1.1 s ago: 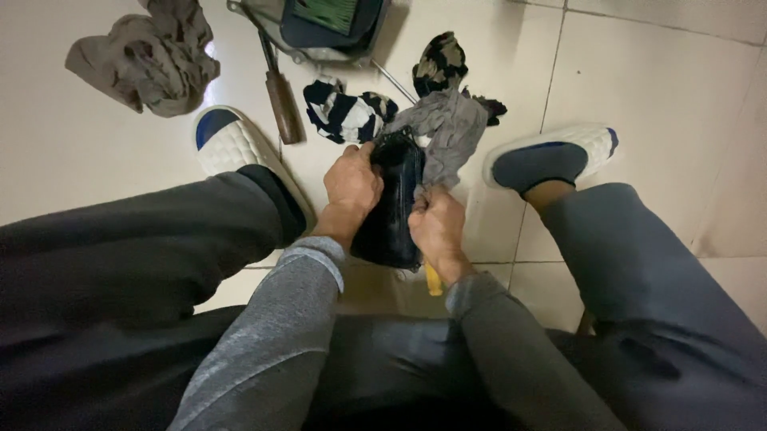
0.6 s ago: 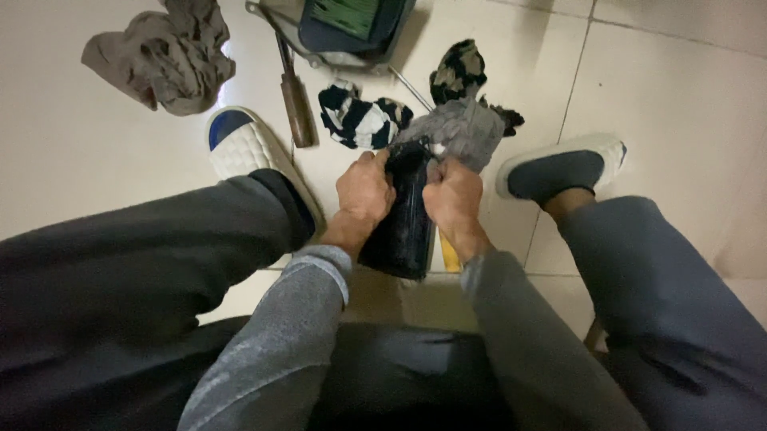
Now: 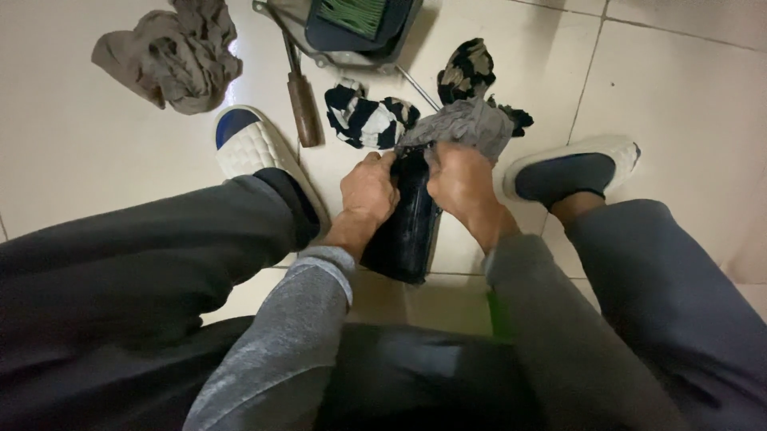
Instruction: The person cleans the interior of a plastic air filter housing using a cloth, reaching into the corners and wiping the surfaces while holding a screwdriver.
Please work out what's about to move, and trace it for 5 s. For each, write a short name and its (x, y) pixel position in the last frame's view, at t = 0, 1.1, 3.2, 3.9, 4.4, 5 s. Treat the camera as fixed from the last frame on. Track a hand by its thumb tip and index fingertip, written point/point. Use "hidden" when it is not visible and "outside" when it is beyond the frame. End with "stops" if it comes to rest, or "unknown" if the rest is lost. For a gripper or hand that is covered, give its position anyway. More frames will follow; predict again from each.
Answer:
black plastic air filter housing: (404, 215) (411, 209) (387, 183) (384, 166) stops
grey cleaning cloth: (465, 128) (448, 180) (446, 173) stops
yellow-handled screwdriver: hidden (455, 312) (467, 301) (445, 293) (438, 290) (450, 269)
left hand: (389, 187)/(393, 160) (391, 177)/(389, 155) (349, 156)/(332, 137) (342, 151)/(316, 140) (340, 152)/(312, 134) (346, 152)/(321, 131)
right hand: (434, 167)/(440, 171) (429, 265)/(432, 260) (489, 247)/(487, 250) (424, 238)/(420, 241) (410, 242)/(410, 239) (437, 228)/(431, 234)

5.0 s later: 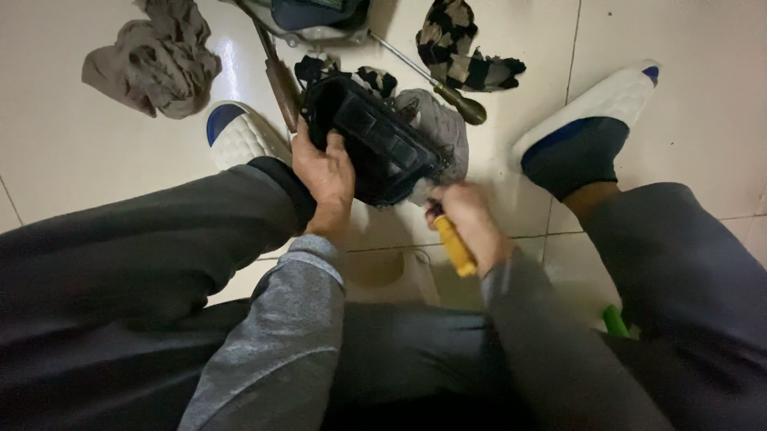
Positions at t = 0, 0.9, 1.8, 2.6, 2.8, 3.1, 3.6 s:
black plastic air filter housing: (372, 139) (371, 132) (359, 142) (358, 143) (364, 141) (367, 125) (388, 119)
grey cleaning cloth: (439, 136) (438, 126) (441, 132) (441, 132) (439, 130) (471, 75) (564, 64)
yellow-handled screwdriver: (447, 231) (470, 229) (512, 193) (483, 184) stops
left hand: (330, 131)/(302, 114) (337, 121)/(309, 99) (327, 127)/(307, 126) (336, 162)/(335, 152) (349, 144)/(327, 150) (344, 123)/(335, 132) (344, 110)/(356, 112)
right hand: (433, 194)/(428, 201) (430, 156)/(435, 156) (517, 123)/(513, 125) (458, 164)/(462, 160) (458, 162)/(456, 158) (509, 94)/(513, 86) (648, 57)/(630, 43)

